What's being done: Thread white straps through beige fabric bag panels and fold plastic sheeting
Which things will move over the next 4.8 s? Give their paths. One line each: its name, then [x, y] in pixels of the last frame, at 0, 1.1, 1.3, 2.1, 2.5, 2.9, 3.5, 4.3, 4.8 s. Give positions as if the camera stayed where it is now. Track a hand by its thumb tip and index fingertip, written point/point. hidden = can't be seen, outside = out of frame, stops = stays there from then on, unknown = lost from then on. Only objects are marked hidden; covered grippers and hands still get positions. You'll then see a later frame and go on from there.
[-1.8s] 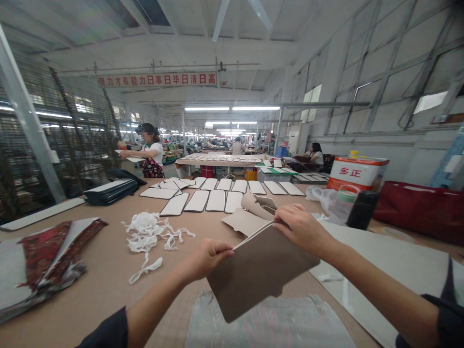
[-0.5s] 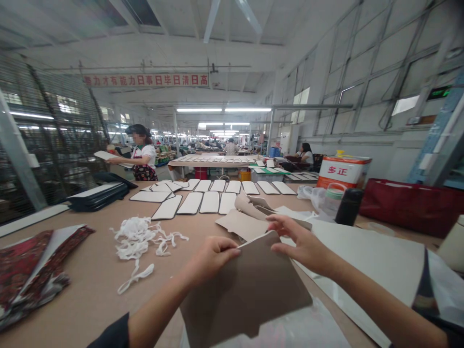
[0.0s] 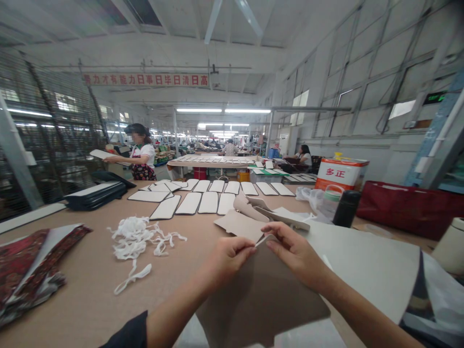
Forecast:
beige fabric bag panel: [261, 295] outside hidden hidden hidden hidden hidden hidden hidden
beige fabric bag panel with handle: [239, 225] [239, 225] [239, 225] [250, 220] [243, 283] [231, 277] [230, 293] [232, 306] [232, 304]
left hand: [254, 250]/[258, 254] [319, 321]/[330, 329] [353, 343]/[359, 337] [237, 231]/[243, 227] [220, 313]/[239, 302] [203, 266]/[200, 258] [208, 265]/[209, 260] [241, 262]/[231, 270] [236, 259]/[231, 267]
right hand: [270, 242]/[262, 232] outside unknown

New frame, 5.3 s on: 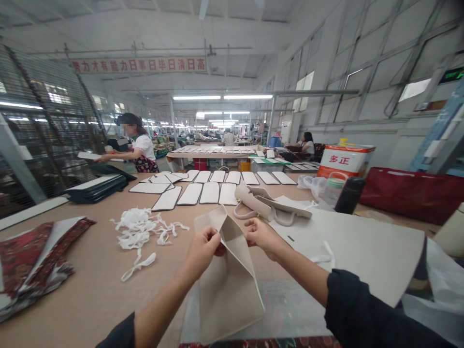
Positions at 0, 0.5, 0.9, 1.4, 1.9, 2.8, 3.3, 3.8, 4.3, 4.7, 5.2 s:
beige fabric bag panel with handle: [228, 276] [218, 271] [224, 277] [228, 271] [214, 264] [231, 253] [242, 258] [244, 269] [233, 274] [243, 303] [240, 283]
left hand: [220, 237]/[217, 242] [220, 232]/[216, 238] [223, 234]/[220, 240] [227, 238]/[223, 245] [226, 234]/[222, 242] [210, 238]/[216, 225] [215, 243]/[223, 245] [224, 241]/[228, 247] [240, 237]/[237, 253] [238, 241]/[227, 254] [228, 261]/[234, 255]
right hand: [245, 238]/[246, 227] [237, 254]/[234, 236] [236, 253]/[236, 240] [243, 260]/[238, 240] [251, 238]/[246, 232] [257, 222]/[256, 227] [255, 220]/[256, 225] [257, 227]/[253, 230] [248, 236]/[248, 242] [248, 250]/[243, 252] [254, 237]/[254, 239]

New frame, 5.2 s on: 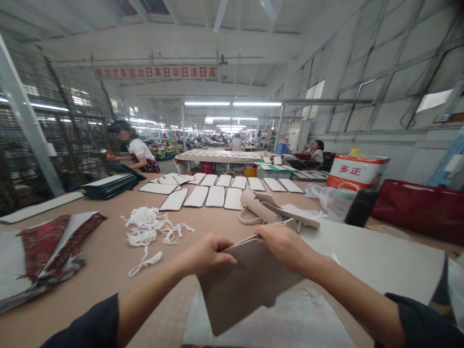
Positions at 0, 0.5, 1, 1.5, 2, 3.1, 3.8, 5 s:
beige fabric bag panel with handle: [250, 277] [248, 270] [246, 256] [248, 270] [253, 276] [247, 276] [241, 285] [265, 288]
left hand: [235, 261]/[240, 256] [233, 253]/[236, 257] [237, 253]/[242, 250] [232, 252]/[234, 254] [226, 254]/[220, 263] [230, 257]/[228, 266] [239, 249]/[231, 260] [266, 247]/[270, 250]
right hand: [260, 240]/[260, 242] [257, 237]/[259, 241] [260, 235]/[254, 236] [261, 239]/[251, 237] [261, 254]/[256, 262] [259, 236]/[261, 240] [295, 217]/[287, 202] [278, 235]/[276, 233]

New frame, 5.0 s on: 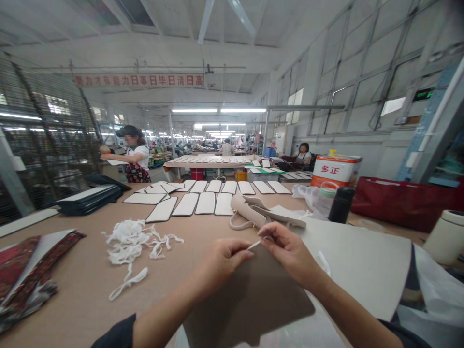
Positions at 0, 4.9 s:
beige fabric bag panel with handle: [278, 217] [225, 284]
left hand: [250, 254]/[255, 256] [216, 278]/[217, 296]
right hand: [261, 241]/[260, 239] [245, 282]/[245, 282]

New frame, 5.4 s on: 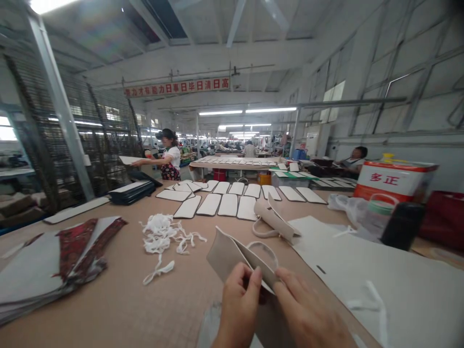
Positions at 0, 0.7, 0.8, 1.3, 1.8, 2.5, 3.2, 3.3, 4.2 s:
beige fabric bag panel with handle: [250, 280] [287, 300] [287, 301] [284, 292] [284, 302] [282, 304] [296, 309] [306, 310] hidden
left hand: [260, 269]/[260, 287] [254, 278]/[263, 271] [255, 277]/[266, 277] [262, 290]/[267, 303] [273, 273]/[276, 280] [267, 271]/[264, 285] [285, 261]/[287, 268] [281, 269]/[284, 275] outside
right hand: [286, 305]/[270, 293] [304, 245]/[299, 249] [302, 243]/[298, 247] [297, 243]/[294, 247] [291, 253]/[289, 257] [308, 252]/[296, 231] [307, 256]/[294, 239] [321, 254]/[306, 243] unknown

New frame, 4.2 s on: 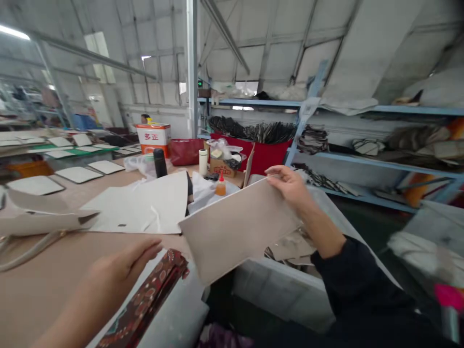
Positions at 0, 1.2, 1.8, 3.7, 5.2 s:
beige fabric bag panel with handle: hidden outside outside [162, 263] hidden
beige fabric bag panel with handle: hidden [43, 224] [43, 224] [43, 224] outside
right hand: [271, 179]/[268, 174] outside outside [189, 257]/[190, 266] outside

